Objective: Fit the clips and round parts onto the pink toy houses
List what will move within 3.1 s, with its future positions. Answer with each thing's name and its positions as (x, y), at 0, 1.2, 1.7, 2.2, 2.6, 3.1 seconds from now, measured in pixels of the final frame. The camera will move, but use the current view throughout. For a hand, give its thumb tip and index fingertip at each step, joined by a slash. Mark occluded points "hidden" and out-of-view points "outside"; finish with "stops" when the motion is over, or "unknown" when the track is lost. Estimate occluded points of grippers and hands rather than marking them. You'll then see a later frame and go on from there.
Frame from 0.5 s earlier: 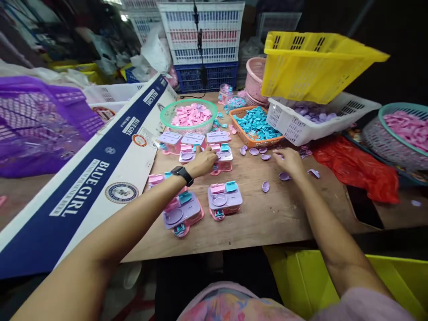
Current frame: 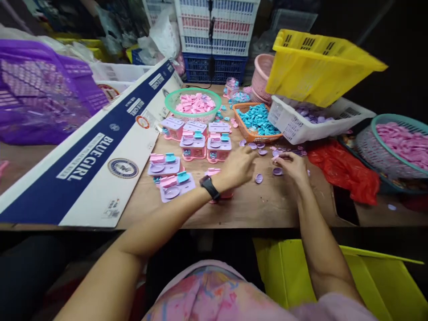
teal basket of pink parts: (400, 145) (400, 145) (400, 145) (400, 145) (412, 143) (413, 154)
pink round part: (276, 155) (188, 185) stops
left hand: (250, 163)/(257, 158) (177, 200)/(188, 186) (179, 202)/(190, 186) unknown
right hand: (272, 157)/(275, 157) (186, 189)/(181, 188) (189, 196)/(184, 189) (352, 152)/(365, 143) (391, 159)/(396, 157) (419, 169)/(420, 167)

